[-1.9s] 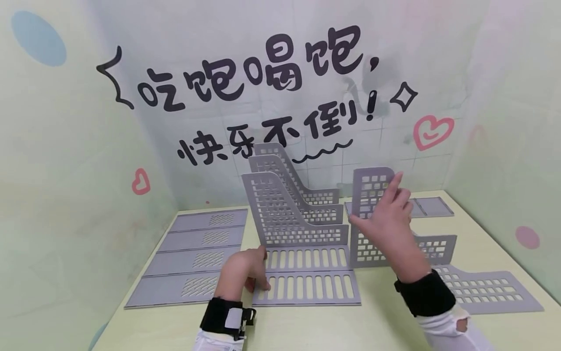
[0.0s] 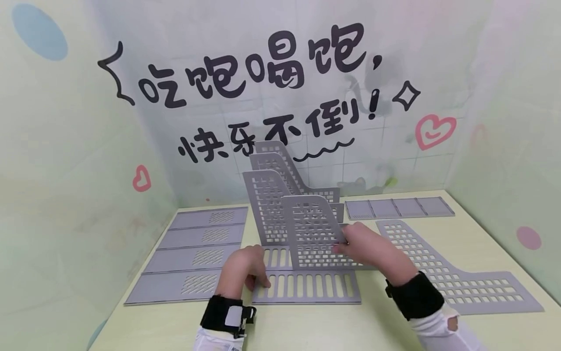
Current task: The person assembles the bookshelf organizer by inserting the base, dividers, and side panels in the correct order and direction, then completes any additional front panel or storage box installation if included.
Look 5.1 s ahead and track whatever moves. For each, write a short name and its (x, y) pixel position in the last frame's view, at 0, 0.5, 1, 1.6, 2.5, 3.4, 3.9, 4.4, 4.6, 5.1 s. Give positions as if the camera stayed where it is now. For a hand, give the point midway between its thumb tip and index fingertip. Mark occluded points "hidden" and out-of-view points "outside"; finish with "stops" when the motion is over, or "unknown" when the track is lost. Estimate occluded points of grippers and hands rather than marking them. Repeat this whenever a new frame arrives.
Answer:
gray file organizer frame: (289, 224) (289, 224) (289, 224) (289, 224) (300, 221) stops
gray perforated divider panel: (319, 242) (321, 240) (311, 240) (283, 242) (289, 241) stops
gray perforated side panel: (438, 273) (438, 273) (438, 273) (438, 273) (438, 273) (430, 277) (411, 245) (416, 250) (412, 257) (406, 257)
left hand: (259, 277) (252, 273) (248, 276) (255, 276) (252, 215) (251, 211) (253, 216) (252, 279) (256, 284) (259, 282)
right hand: (330, 253) (375, 254) (370, 258) (344, 254) (364, 245) (403, 244) (400, 207) (412, 224) (409, 230) (405, 247)

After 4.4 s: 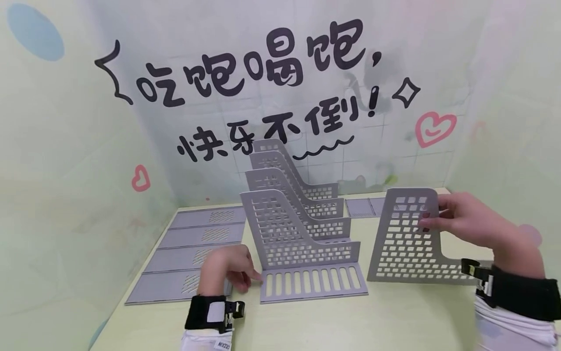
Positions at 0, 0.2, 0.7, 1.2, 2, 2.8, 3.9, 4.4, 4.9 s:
gray perforated divider panel: (288, 239) (288, 239) (288, 239) (288, 239) (288, 239) (288, 239) (288, 239) (288, 239) (287, 224)
gray perforated side panel: (412, 250) (408, 256) (403, 257) (402, 257) (352, 262) (294, 270) (286, 272) stops
left hand: (251, 278) (255, 283) (257, 280) (257, 279) (257, 279) (255, 285) (258, 282) (246, 256) (240, 190)
right hand: (411, 223) (408, 229) (404, 246) (401, 250) (358, 263) (315, 279) (327, 287) (338, 246) (347, 257)

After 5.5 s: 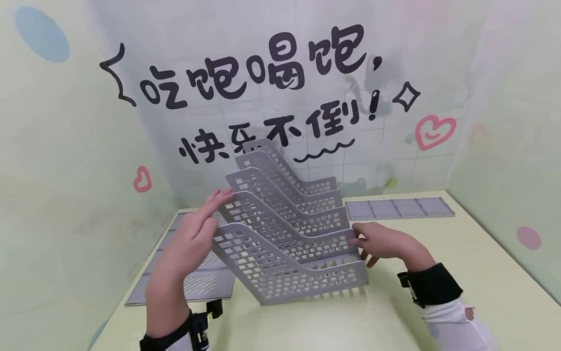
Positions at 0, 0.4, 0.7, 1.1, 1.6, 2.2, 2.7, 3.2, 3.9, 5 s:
gray file organizer frame: (289, 222) (299, 215) (327, 213) (336, 213) (329, 216) (330, 215) (331, 215) (332, 214) (330, 216) (325, 218)
gray perforated divider panel: (277, 234) (295, 235) (328, 233) (339, 235) (331, 242) (333, 241) (334, 240) (335, 237) (331, 244) (318, 241)
gray perforated side panel: (277, 274) (299, 276) (336, 271) (346, 272) (340, 274) (340, 274) (342, 273) (342, 272) (340, 274) (334, 279)
gray grooved base panel: (203, 261) (203, 261) (203, 261) (203, 261) (189, 251) (208, 250) (215, 251) (217, 249) stops
left hand: (218, 205) (215, 214) (242, 229) (249, 241) (216, 252) (234, 262) (241, 261) (241, 264) (241, 263) (243, 259)
right hand: (344, 245) (357, 212) (373, 193) (375, 186) (361, 185) (362, 186) (363, 186) (365, 185) (361, 188) (356, 188)

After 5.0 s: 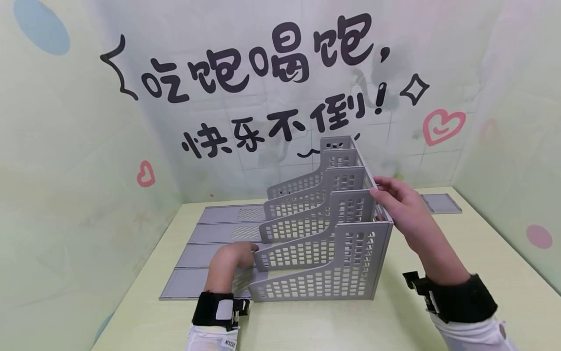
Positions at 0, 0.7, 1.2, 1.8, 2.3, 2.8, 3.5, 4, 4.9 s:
gray grooved base panel: (222, 244) (222, 244) (222, 245) (222, 246) (208, 248) (214, 243) stops
left hand: (246, 255) (243, 251) (246, 251) (243, 227) (259, 222) (260, 221) (259, 217) (260, 195) (253, 235)

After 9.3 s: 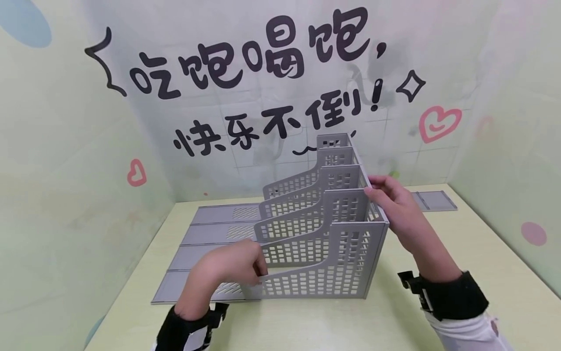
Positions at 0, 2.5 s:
gray grooved base panel: (213, 243) (254, 259)
left hand: (249, 282) (218, 239)

